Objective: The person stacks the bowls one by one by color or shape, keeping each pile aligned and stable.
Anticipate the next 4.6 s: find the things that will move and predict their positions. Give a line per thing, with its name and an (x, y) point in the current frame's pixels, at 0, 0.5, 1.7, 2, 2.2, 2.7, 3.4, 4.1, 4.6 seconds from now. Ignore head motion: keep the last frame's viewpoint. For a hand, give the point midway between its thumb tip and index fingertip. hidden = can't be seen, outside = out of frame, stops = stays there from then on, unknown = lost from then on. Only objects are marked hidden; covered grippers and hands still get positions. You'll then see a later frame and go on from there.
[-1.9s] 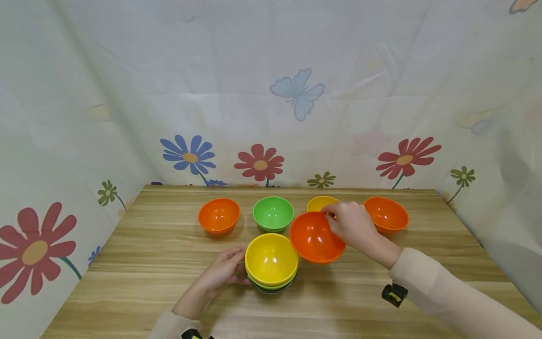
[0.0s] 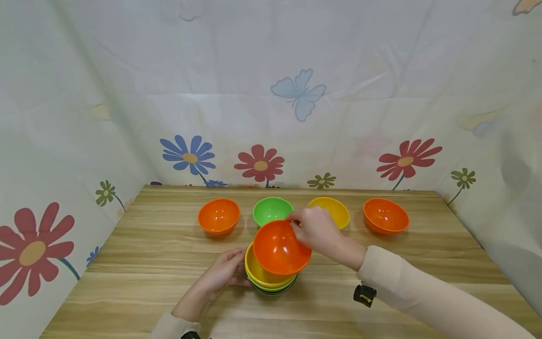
orange plastic bowl: (282, 248) (275, 254) stops
right hand: (293, 221) (286, 226) (283, 228) (283, 229) (283, 229) (283, 229) (285, 223) (291, 229) (297, 236)

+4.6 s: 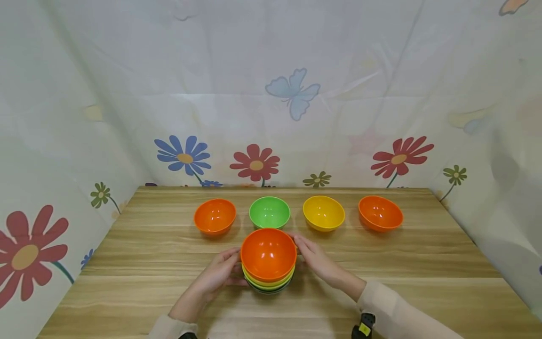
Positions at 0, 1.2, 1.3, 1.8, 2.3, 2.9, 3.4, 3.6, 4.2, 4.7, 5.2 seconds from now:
left hand: (253, 249) (253, 249) (253, 249) (239, 248) (219, 239) (199, 226) (198, 214) (200, 213) stops

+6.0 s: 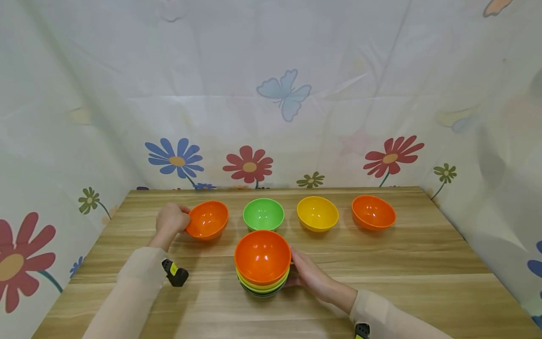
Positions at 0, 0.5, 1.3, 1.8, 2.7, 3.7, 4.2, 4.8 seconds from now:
orange plastic bowl: (207, 220) (209, 223) (215, 224) (221, 225) (251, 237) (262, 249) stops
left hand: (196, 216) (199, 213) (208, 207) (217, 205) (246, 213) (257, 225) stops

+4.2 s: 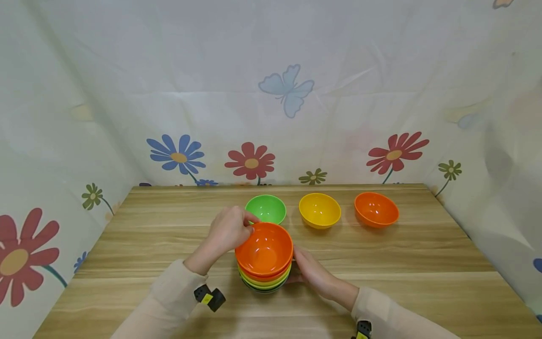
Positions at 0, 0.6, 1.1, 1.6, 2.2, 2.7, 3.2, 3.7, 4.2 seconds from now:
left hand: (260, 224) (260, 225) (261, 225) (261, 225) (258, 215) (253, 208) (249, 204) stops

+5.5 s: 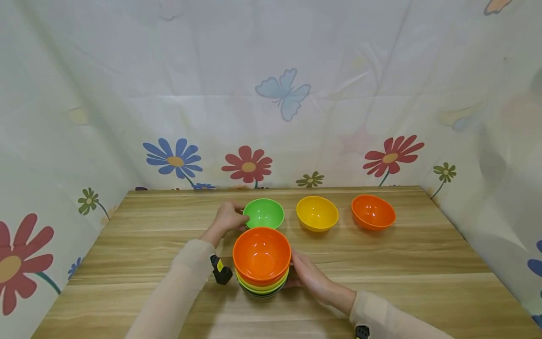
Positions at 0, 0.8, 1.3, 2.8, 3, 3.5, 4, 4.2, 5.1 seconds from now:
light green plastic bowl: (263, 215) (258, 214) (244, 213) (223, 215) (222, 216) (221, 219) (224, 219) (227, 222) (253, 235)
left hand: (254, 212) (246, 210) (232, 205) (216, 200) (216, 200) (217, 199) (223, 197) (228, 198) (252, 210)

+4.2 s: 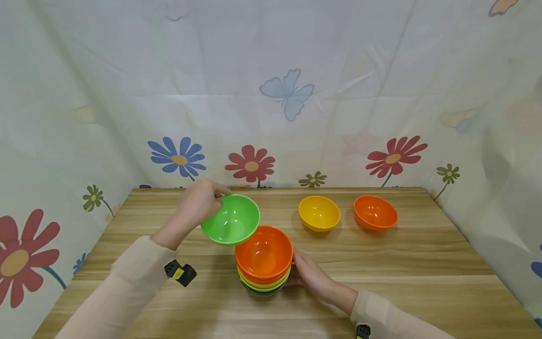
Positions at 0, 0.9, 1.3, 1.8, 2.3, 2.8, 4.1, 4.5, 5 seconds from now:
light green plastic bowl: (230, 219) (256, 233) (262, 241) (264, 246) stops
left hand: (231, 196) (255, 208) (260, 215) (262, 220) (265, 221) (266, 221) (268, 223) (269, 222) (262, 216)

